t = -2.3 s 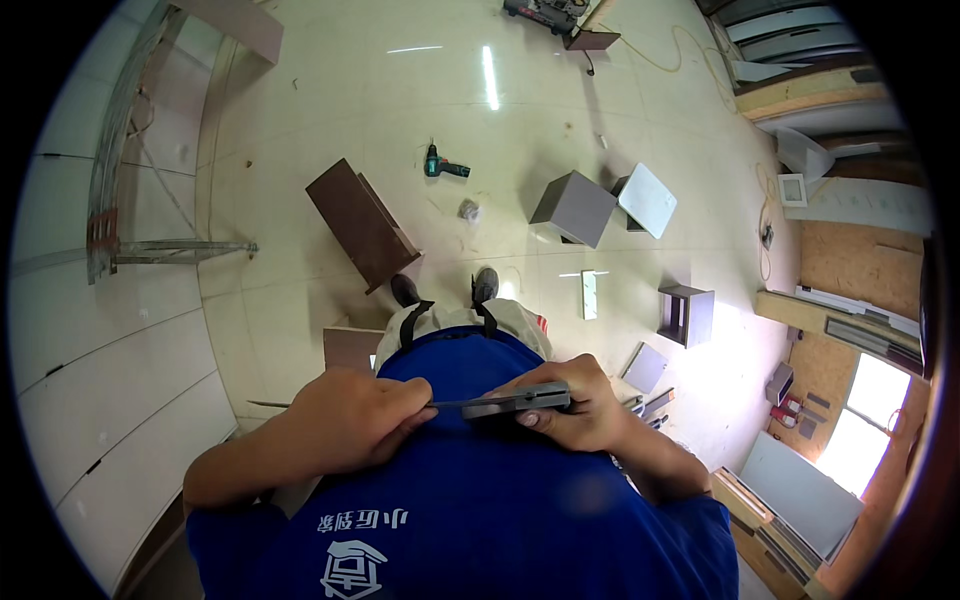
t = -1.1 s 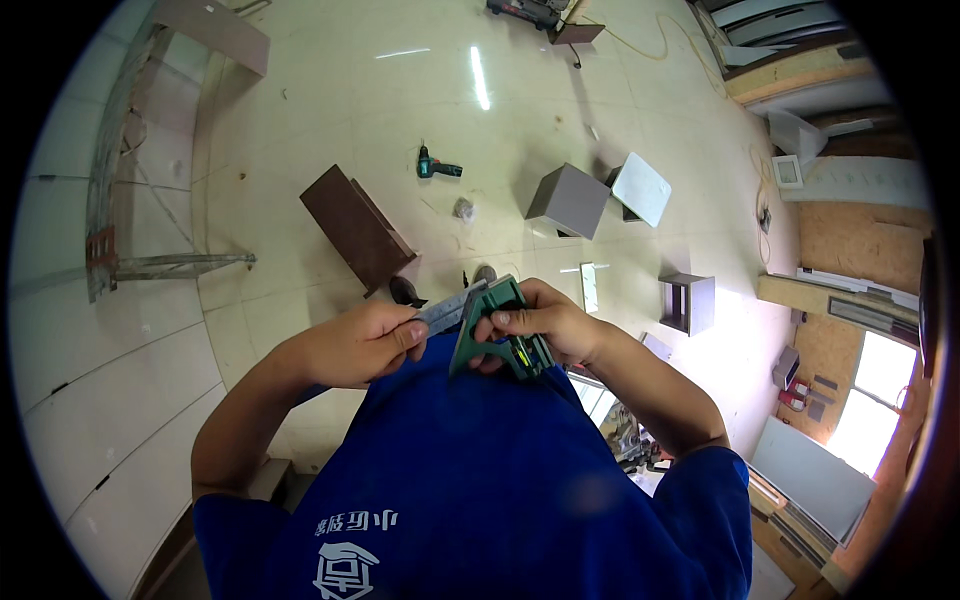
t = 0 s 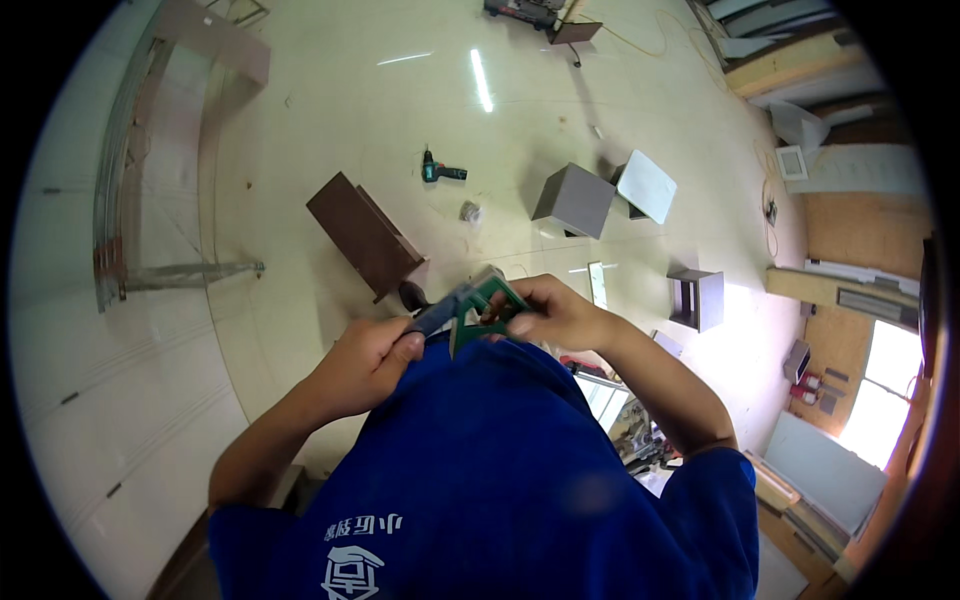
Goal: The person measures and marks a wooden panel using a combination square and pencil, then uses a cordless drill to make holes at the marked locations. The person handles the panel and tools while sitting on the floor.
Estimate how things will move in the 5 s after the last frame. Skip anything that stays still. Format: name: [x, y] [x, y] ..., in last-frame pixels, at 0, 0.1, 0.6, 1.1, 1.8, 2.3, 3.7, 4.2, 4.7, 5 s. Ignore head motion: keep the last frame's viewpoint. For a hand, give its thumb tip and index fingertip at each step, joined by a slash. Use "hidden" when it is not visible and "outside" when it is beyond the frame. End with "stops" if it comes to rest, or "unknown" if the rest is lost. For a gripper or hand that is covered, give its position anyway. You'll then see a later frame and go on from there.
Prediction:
green combination square with steel ruler: [465, 307] [452, 285] [485, 315] [466, 349] [452, 310] [464, 350] [479, 348] [498, 388] [491, 377] [487, 363]
left hand: [422, 338]/[411, 357] [405, 329]/[402, 358] [423, 336]/[409, 364] [411, 353]/[382, 365] [388, 332]/[362, 348] [401, 352]/[389, 361] [419, 361]/[400, 383] [431, 389]/[416, 392] [422, 386]/[407, 385] [417, 380]/[409, 382]
right hand: [505, 327]/[500, 328] [549, 259]/[511, 303] [505, 347]/[498, 359] [488, 383]/[474, 400] [493, 346]/[486, 356] [493, 388]/[515, 369] [502, 365]/[482, 397] [538, 420]/[496, 466] [527, 427]/[517, 433] [525, 401]/[506, 410]

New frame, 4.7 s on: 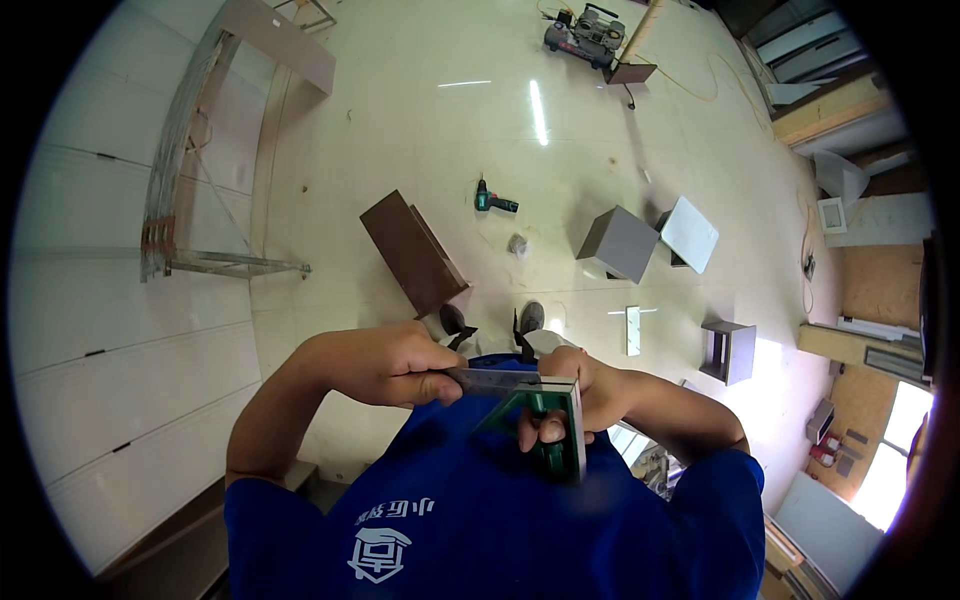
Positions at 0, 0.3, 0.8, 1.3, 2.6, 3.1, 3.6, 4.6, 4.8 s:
green combination square with steel ruler: [518, 396] [516, 383] [511, 438] [509, 469] [512, 441] [519, 419] [514, 448] [517, 473] [514, 475]
left hand: [456, 397]/[441, 395] [452, 390]/[444, 392] [447, 449]/[435, 431] [450, 457]/[432, 441] [450, 447]/[440, 437] [456, 431]/[442, 426] [460, 459]/[450, 446] [457, 474]/[453, 458] [452, 468]/[453, 454]
right hand: [543, 443]/[533, 449] [544, 420]/[527, 427] [558, 470]/[561, 460] [567, 482]/[558, 462] [566, 480]/[561, 450] [570, 454]/[540, 448] [566, 476]/[573, 448] [570, 479]/[559, 466] [564, 483]/[557, 469]

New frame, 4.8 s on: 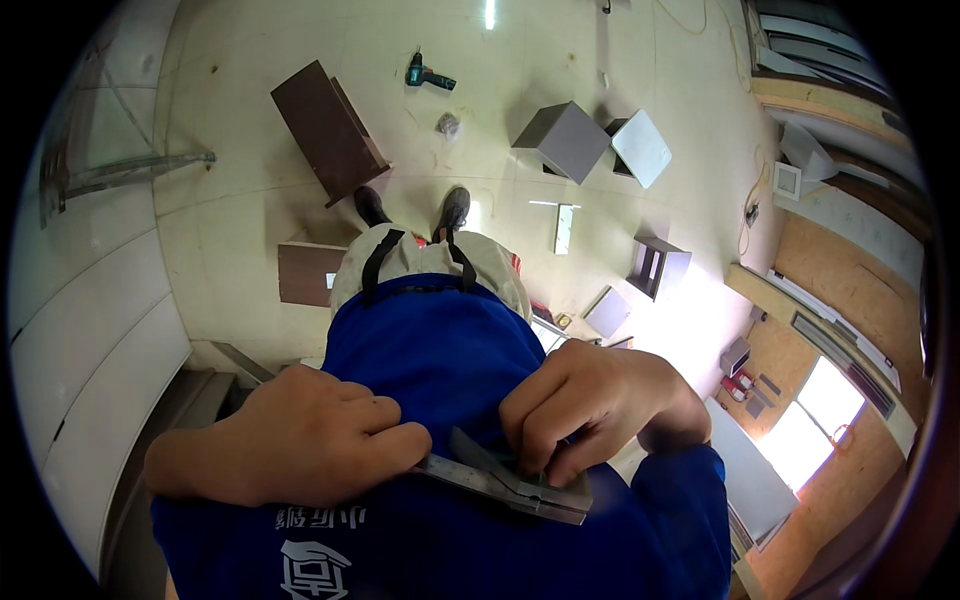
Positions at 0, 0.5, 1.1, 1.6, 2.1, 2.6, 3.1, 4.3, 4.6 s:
green combination square with steel ruler: [480, 477] [462, 462] [464, 335] [421, 320] [327, 321] [291, 298] [298, 281] [258, 258] [203, 279]
left hand: [394, 460]/[394, 446] [427, 459]/[423, 434] [442, 375]/[436, 323] [399, 372]/[392, 319] [274, 371]/[299, 335] [255, 344]/[275, 319] [279, 328]/[289, 310] [200, 336]/[230, 307] [147, 366]/[178, 291]
right hand: [547, 489]/[536, 470] [509, 469]/[497, 449] [464, 372]/[433, 346] [420, 359]/[393, 336] [353, 348]/[333, 330] [307, 318]/[299, 295] [312, 271]/[314, 264] [588, 138]/[564, 179] [562, 192]/[527, 221]

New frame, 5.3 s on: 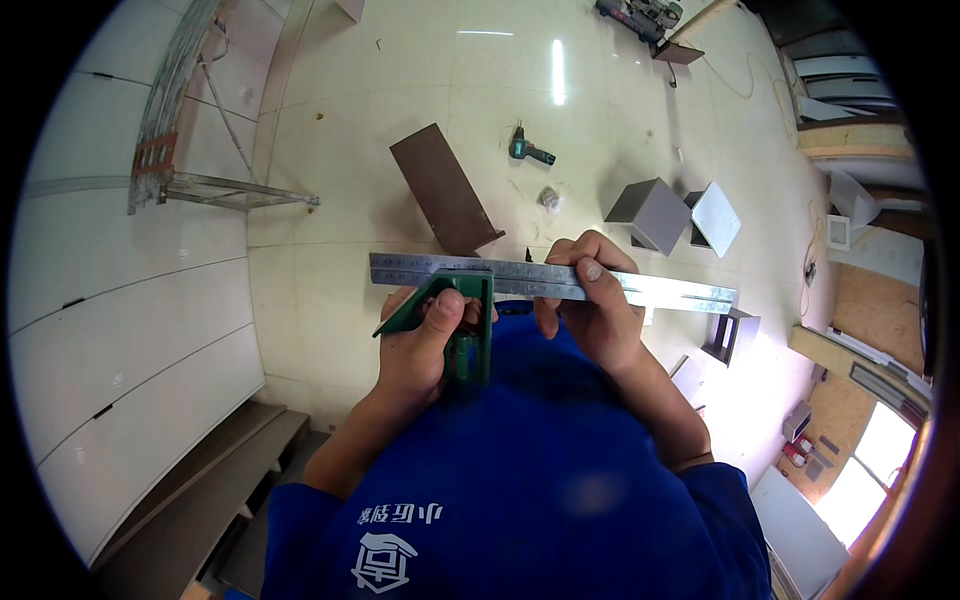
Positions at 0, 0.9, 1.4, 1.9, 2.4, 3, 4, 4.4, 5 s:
green combination square with steel ruler: [498, 285] [544, 307] [544, 314] [546, 323] stops
left hand: [447, 295]/[474, 300] [517, 330]/[523, 320] [520, 337]/[522, 332] [507, 351]/[520, 334] [509, 351]/[524, 331] [510, 350]/[521, 340] [507, 353]/[515, 327] [502, 353]/[504, 319] [509, 357]/[515, 329]
right hand: [588, 261]/[557, 277] [613, 283]/[581, 293] [612, 289]/[585, 306] [616, 292]/[591, 315] [617, 295]/[591, 317] stops

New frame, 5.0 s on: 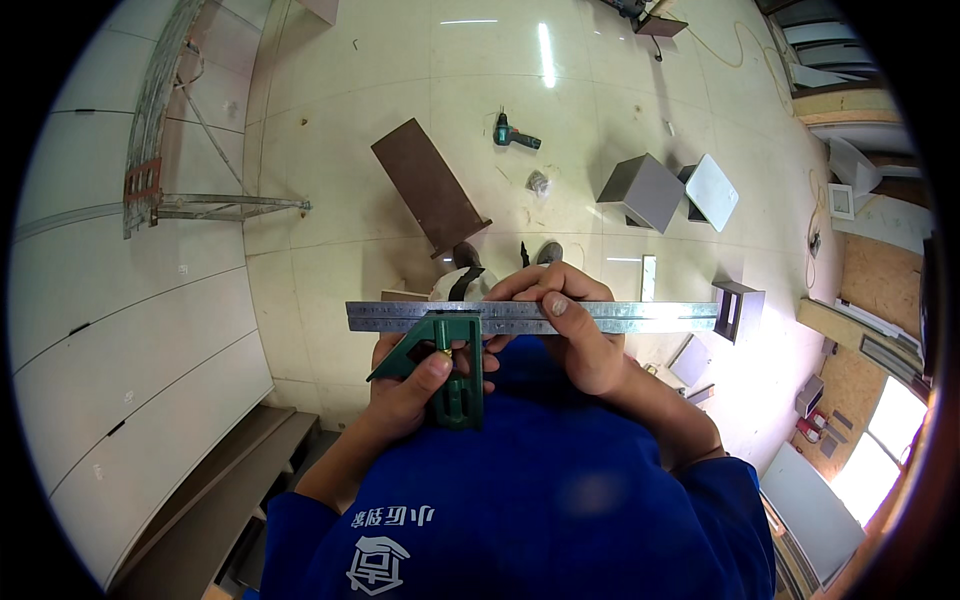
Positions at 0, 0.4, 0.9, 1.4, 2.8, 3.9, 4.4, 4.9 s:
green combination square with steel ruler: [483, 324] [483, 327] [478, 329] [444, 322] [392, 315] [397, 216] [365, 253] [250, 241]
left hand: [444, 356]/[463, 326] [449, 357]/[457, 323] [459, 347]/[480, 329] [415, 338]/[448, 317] [370, 334]/[397, 315] [366, 234]/[389, 236] [327, 271]/[341, 278] [232, 273]/[248, 265]
right hand: [553, 292]/[529, 313] [553, 295]/[526, 315] [551, 305]/[529, 314] [502, 296]/[486, 302] [446, 282]/[429, 294] [438, 184]/[418, 196] [412, 226]/[396, 243] [444, 156]/[435, 162]

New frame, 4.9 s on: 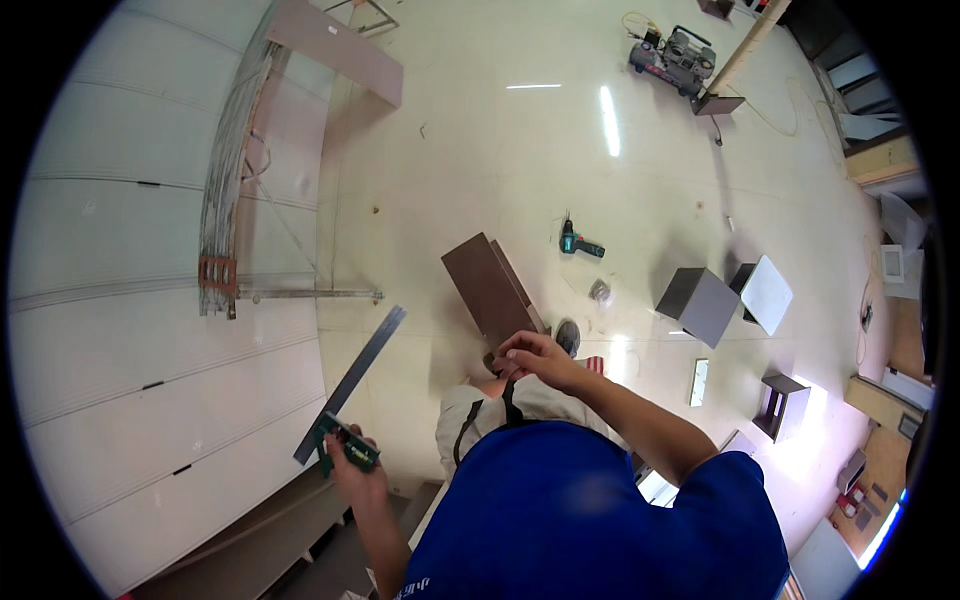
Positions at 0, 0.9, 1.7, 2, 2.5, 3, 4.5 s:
green combination square with steel ruler: [342, 408] [392, 300] [449, 266] [452, 266] [452, 264] [452, 265] [450, 247]
left hand: [329, 436]/[341, 426] [357, 311]/[364, 312] [424, 270]/[429, 273] [428, 270]/[432, 273] [430, 268]/[434, 271] [432, 268]/[436, 271] [428, 250]/[432, 251]
right hand: [507, 359]/[499, 357] [386, 298]/[386, 299] [471, 412]/[475, 403] [470, 419]/[474, 419] [470, 407]/[472, 408] [467, 403]/[470, 391] [594, 314]/[592, 309]

